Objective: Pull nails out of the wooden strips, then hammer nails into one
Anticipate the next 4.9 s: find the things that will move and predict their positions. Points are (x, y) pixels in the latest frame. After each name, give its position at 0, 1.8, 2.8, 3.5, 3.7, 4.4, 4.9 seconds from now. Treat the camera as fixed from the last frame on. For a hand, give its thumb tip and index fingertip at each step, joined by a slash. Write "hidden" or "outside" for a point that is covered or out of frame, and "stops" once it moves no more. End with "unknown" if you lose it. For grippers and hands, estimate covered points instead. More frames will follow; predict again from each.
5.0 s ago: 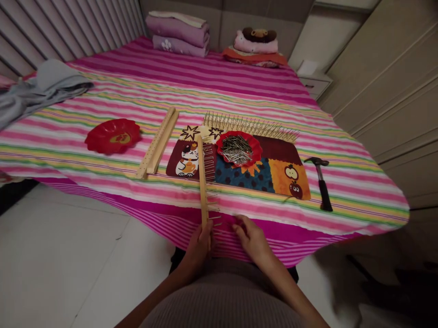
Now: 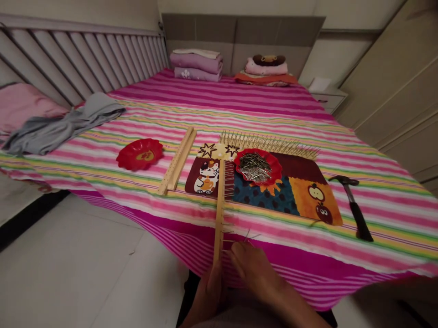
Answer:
wooden strip with rows of nail holes: hidden hidden (213, 233) (170, 221) (189, 224) (223, 229) (229, 241)
right hand: (232, 252)/(234, 260) (215, 249)/(215, 254) (210, 290)/(216, 298) (239, 253)/(241, 261) (242, 242)/(238, 233) (227, 260)/(229, 272) (225, 276)/(230, 283)

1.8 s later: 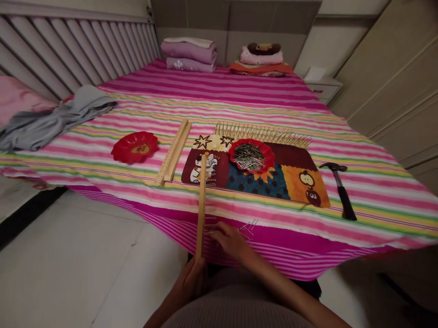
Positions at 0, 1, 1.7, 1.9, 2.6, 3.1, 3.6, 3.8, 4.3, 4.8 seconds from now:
wooden strip with rows of nail holes: hidden (209, 217) (167, 207) (186, 210) (218, 214) (224, 224) (179, 208) (193, 208) (230, 211) (175, 192)
right hand: (212, 232)/(211, 237) (207, 267)/(213, 273) (233, 235)/(236, 242) (236, 225)/(233, 218) (222, 240)/(224, 250) (220, 254)/(225, 260) (228, 241)/(235, 252) (235, 229)/(235, 228) (215, 247)/(224, 259) (223, 249)/(233, 261)

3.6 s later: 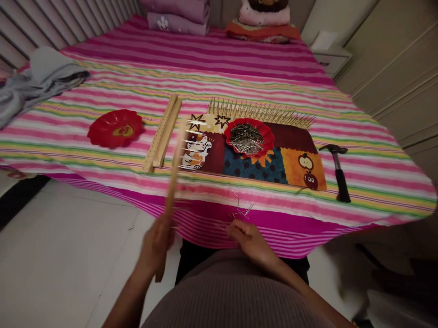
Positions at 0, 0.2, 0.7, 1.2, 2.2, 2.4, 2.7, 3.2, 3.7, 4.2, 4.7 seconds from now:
wooden strip with rows of nail holes: (170, 196) (185, 196) (225, 198) (164, 180) (209, 204) (202, 205) (162, 206) (186, 214) (208, 221) (180, 220) (194, 227)
left hand: (178, 219)/(179, 227) (181, 210)/(183, 224) (211, 222)/(211, 234) (167, 206)/(174, 222) (201, 222)/(204, 231) (187, 214)/(189, 225) (162, 200)/(165, 213) unknown
right hand: (223, 227)/(230, 238) (231, 215)/(231, 214) (210, 234)/(218, 245) (218, 236)/(228, 247) (205, 241)/(209, 253) (209, 242)/(215, 254) (225, 221)/(226, 228) (215, 229)/(215, 244) (209, 242)/(219, 255) (228, 215)/(227, 213) (213, 235)/(209, 239)

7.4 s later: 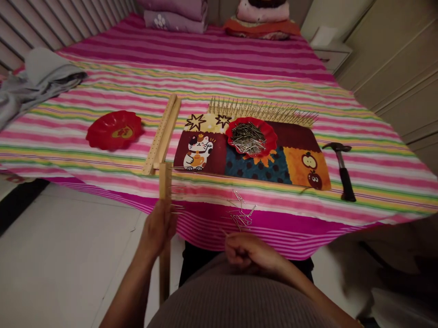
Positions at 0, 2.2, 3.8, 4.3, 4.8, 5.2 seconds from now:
wooden strip with rows of nail holes: (165, 237) (188, 258) hidden (187, 264) (171, 265) (185, 266)
left hand: (175, 202)/(180, 217) (207, 211)/(207, 225) unknown
right hand: (225, 237)/(230, 251) (217, 244)/(226, 259) (233, 218)/(234, 219) (217, 232)/(224, 245) (236, 218)/(238, 220) (219, 227)/(223, 245)

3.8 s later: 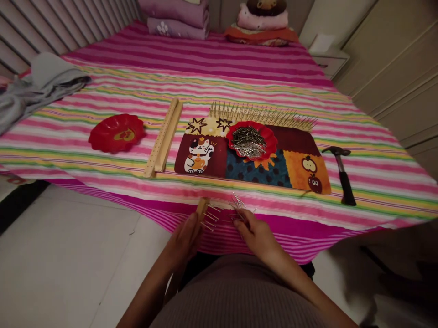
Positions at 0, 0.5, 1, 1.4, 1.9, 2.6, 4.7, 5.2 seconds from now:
wooden strip with rows of nail holes: hidden (188, 269) (172, 270) (186, 271) (154, 273) (152, 273) (176, 143) (176, 143)
right hand: (234, 222)/(235, 222) (218, 235)/(225, 249) (237, 222)/(239, 223) (220, 231)/(224, 249) (236, 228)/(242, 240) (235, 228)/(241, 243) unknown

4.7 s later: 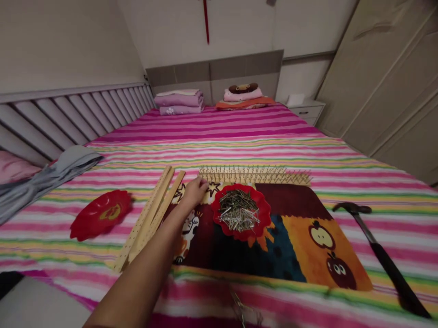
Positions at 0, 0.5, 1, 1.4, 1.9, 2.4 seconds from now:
bunch of loose silver nails: (245, 312) (245, 312) (243, 313) outside (240, 325) outside
left hand: (205, 182)/(206, 183) outside/(216, 320) outside outside outside outside

